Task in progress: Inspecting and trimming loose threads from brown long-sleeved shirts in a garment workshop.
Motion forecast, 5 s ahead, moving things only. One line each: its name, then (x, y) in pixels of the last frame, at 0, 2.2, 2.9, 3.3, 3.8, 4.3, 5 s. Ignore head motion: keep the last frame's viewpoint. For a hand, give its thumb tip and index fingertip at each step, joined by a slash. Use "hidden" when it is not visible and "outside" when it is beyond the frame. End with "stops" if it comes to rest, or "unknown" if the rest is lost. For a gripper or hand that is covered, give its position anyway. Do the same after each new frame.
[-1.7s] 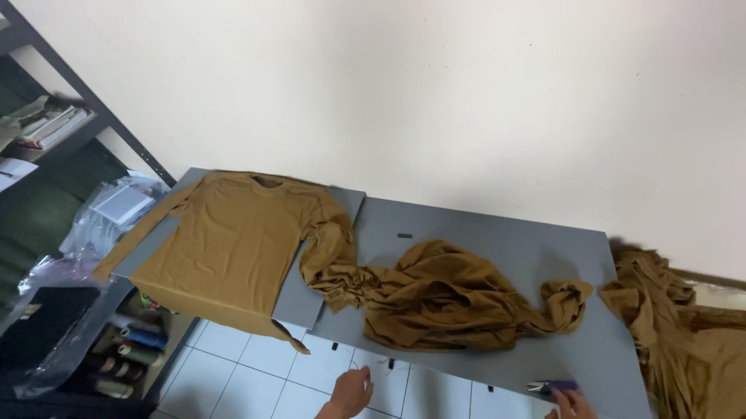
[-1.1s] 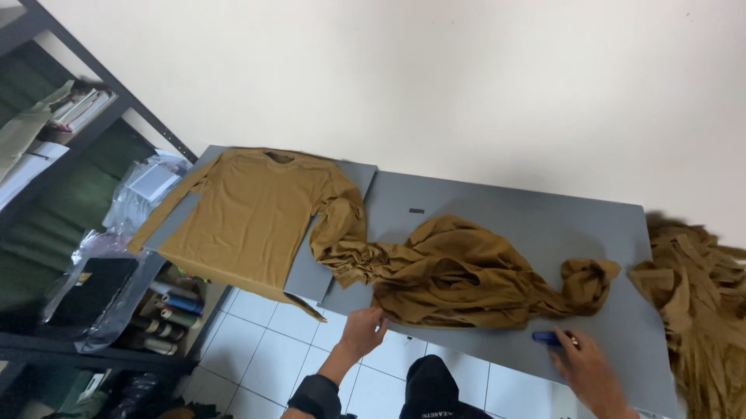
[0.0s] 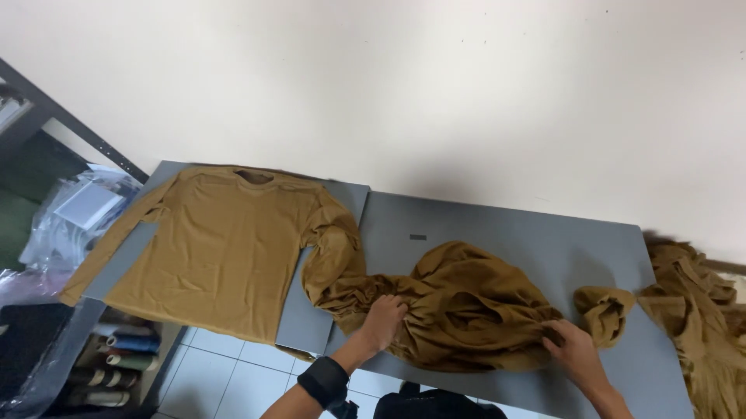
brown long-sleeved shirt: (478, 310) (559, 283) (556, 338) (504, 326) (511, 307) (498, 317) (499, 290)
blue thread snips: hidden hidden hidden hidden hidden (596, 336) (630, 381)
left hand: (396, 321)/(399, 312) (352, 199)/(355, 199) (355, 253)/(349, 236) (387, 250)/(382, 232) (435, 337)/(433, 291) (436, 309)/(428, 270) (405, 343)/(405, 295)

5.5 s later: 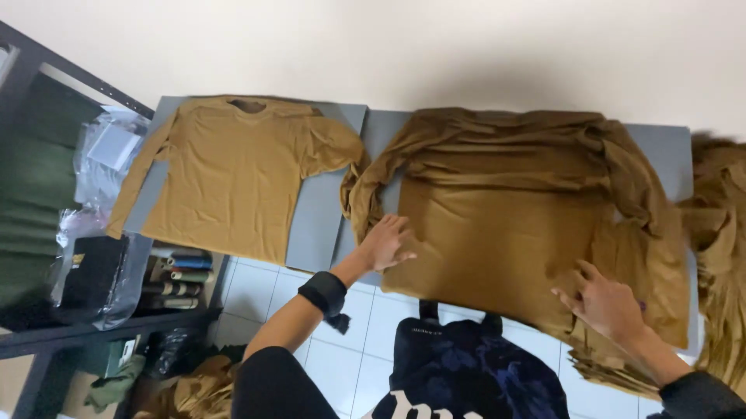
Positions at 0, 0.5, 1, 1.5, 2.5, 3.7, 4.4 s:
brown long-sleeved shirt: (507, 215) (516, 220) (503, 222) (497, 218) (494, 223) (503, 224) (515, 239)
blue thread snips: (640, 306) hidden hidden hidden hidden hidden (505, 312)
left hand: (412, 251)/(412, 220) (406, 254)/(406, 223) (406, 239)/(396, 214) (455, 310)/(454, 277) (534, 303)/(558, 286) (478, 311)/(480, 271) (409, 289)/(402, 285)
right hand: (565, 286)/(575, 265) (585, 270)/(594, 238) (581, 344)/(587, 301) (545, 340)/(544, 310) (586, 306)/(583, 291) (679, 277)/(680, 261) (463, 325)/(446, 309)

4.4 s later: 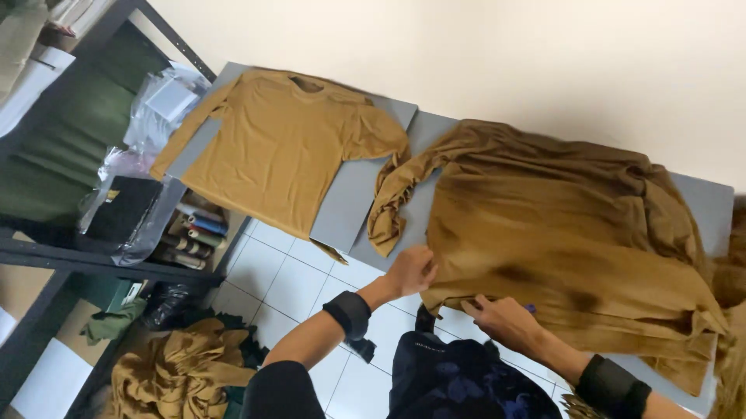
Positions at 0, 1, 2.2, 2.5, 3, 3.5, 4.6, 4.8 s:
brown long-sleeved shirt: (554, 239) (555, 213) (577, 216) (589, 222) (589, 216) (594, 219) (599, 232) (601, 237)
blue thread snips: (529, 308) (485, 274) hidden hidden (729, 346) hidden hidden hidden
left hand: (436, 269)/(430, 264) (457, 283)/(450, 269) (470, 250)/(466, 251) (436, 215)/(435, 193) (407, 217)/(415, 195) (409, 222)/(396, 231) (478, 230)/(483, 206) (475, 232)/(485, 211)
right hand: (483, 314)/(469, 295) (474, 278)/(470, 270) (509, 316)/(503, 315) (529, 318)/(544, 310) (573, 306)/(581, 289) (566, 268)/(563, 267) (470, 284)/(488, 260) (499, 268)/(509, 268)

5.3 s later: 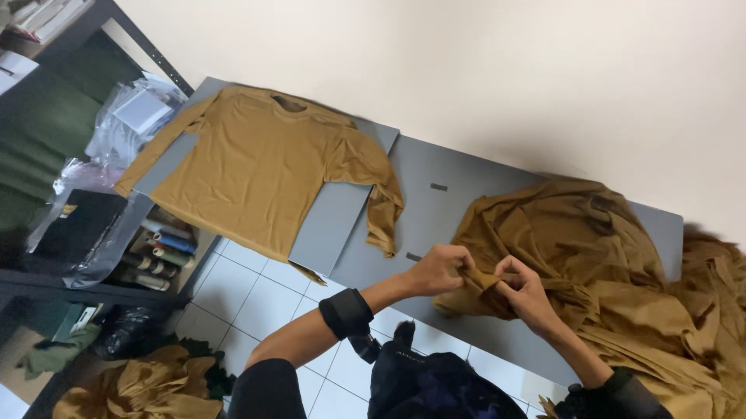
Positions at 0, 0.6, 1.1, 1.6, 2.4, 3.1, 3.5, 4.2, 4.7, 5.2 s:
brown long-sleeved shirt: (571, 256) (571, 262) (574, 260) (573, 260) (575, 255) (513, 290) (505, 290) (502, 282) (492, 275) (493, 268)
blue thread snips: hidden (515, 322) (520, 321) (531, 327) hidden hidden hidden hidden hidden hidden
left hand: (464, 276)/(471, 267) (478, 303)/(473, 271) (462, 264)/(461, 268) (474, 281)/(460, 276) (421, 232)/(418, 242) (434, 252)/(432, 237) (438, 245)/(426, 236) (425, 240)/(414, 237) (425, 239)/(413, 235) (421, 225)/(417, 222)
right hand: (494, 284)/(500, 279) (490, 294)/(503, 294) (500, 290)/(499, 276) (508, 279)/(507, 272) (502, 284)/(509, 270) (505, 268)/(508, 258) (509, 275)/(497, 249) (512, 219)/(516, 201) (519, 211)/(524, 203) (530, 202)/(540, 191)

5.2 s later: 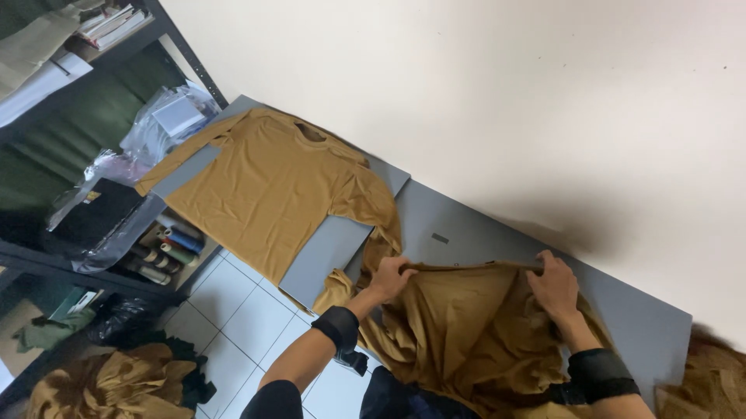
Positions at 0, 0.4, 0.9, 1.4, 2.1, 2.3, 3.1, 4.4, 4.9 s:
brown long-sleeved shirt: (478, 332) (484, 337) (480, 344) (481, 348) (479, 354) (479, 349) (480, 359) (503, 377) (522, 373)
left hand: (415, 270)/(412, 267) (458, 282)/(455, 246) (458, 247)/(456, 244) (424, 251)/(411, 241) (381, 238)/(373, 231) (379, 238)/(374, 234) (380, 231)/(375, 230) (469, 241)/(465, 236) (454, 190)/(453, 183)
right hand: (530, 272)/(542, 264) (510, 274)/(529, 274) (543, 326)/(549, 312) (606, 365)/(607, 348) (656, 376)/(662, 376) (582, 388)/(594, 354) (598, 348)/(594, 357) (475, 329)/(491, 324) (538, 321)/(546, 323)

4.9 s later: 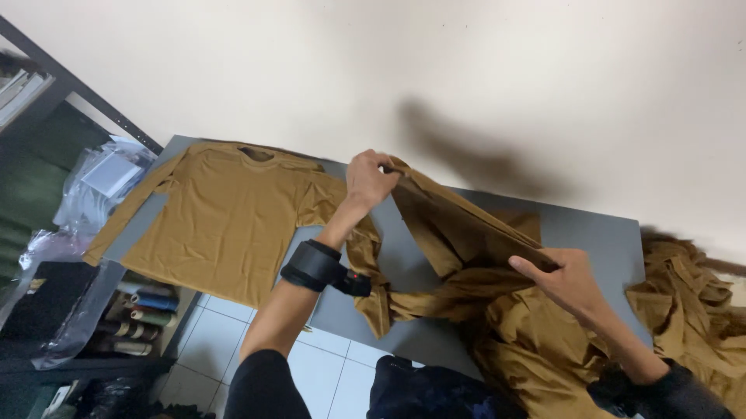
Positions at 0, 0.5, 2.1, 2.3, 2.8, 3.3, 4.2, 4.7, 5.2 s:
brown long-sleeved shirt: (519, 320) (514, 320) outside outside (480, 319) (474, 309) stops
blue thread snips: hidden hidden hidden outside hidden hidden hidden (566, 249) hidden
left hand: (400, 174)/(397, 167) (412, 215)/(401, 222) (338, 388)/(343, 357) (361, 287)/(358, 285) (413, 257)/(405, 239) (391, 321)/(419, 258) (409, 271)/(418, 232) (403, 226)/(402, 216) (403, 228)/(403, 217)
right hand: (516, 268)/(524, 267) (560, 284)/(547, 244) unknown

